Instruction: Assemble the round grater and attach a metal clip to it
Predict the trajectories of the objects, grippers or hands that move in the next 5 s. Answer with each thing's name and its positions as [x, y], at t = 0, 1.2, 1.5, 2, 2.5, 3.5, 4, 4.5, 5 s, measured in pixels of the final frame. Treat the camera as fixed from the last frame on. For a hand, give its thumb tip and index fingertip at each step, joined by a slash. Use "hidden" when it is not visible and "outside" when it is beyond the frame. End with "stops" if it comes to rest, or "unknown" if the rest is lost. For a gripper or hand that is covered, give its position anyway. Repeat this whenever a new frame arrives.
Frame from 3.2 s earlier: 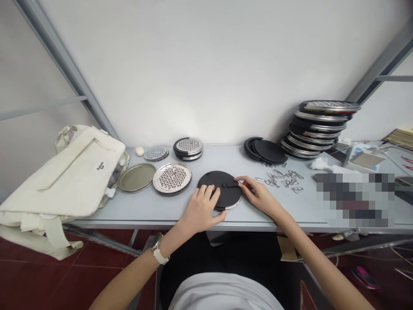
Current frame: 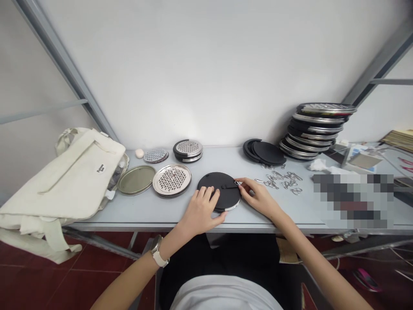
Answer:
right hand: [240, 187]/[233, 182] [240, 186]/[235, 182] [240, 186]/[235, 183] [240, 186]/[237, 185] [244, 183]/[240, 174] [241, 187]/[236, 184] stops

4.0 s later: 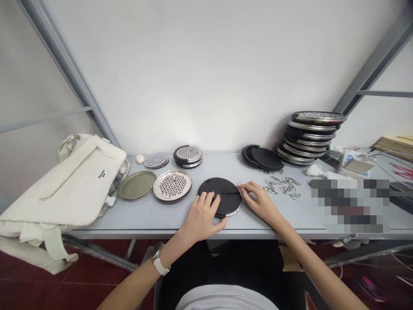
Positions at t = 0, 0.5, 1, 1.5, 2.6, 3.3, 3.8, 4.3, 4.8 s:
right hand: [242, 190]/[235, 189] [242, 191]/[235, 190] [243, 192]/[234, 189] [243, 192]/[234, 189] [243, 191]/[239, 191] [247, 186]/[243, 187] [243, 187]/[241, 184] [242, 188]/[235, 187] [241, 190]/[232, 185]

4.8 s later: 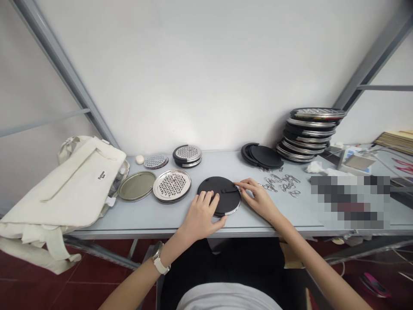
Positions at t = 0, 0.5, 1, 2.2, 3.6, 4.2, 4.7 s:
right hand: [241, 189]/[231, 184] [241, 188]/[231, 184] [240, 190]/[233, 185] [240, 190]/[234, 187] [239, 191]/[235, 187] [241, 191]/[237, 190] [242, 187]/[244, 189]

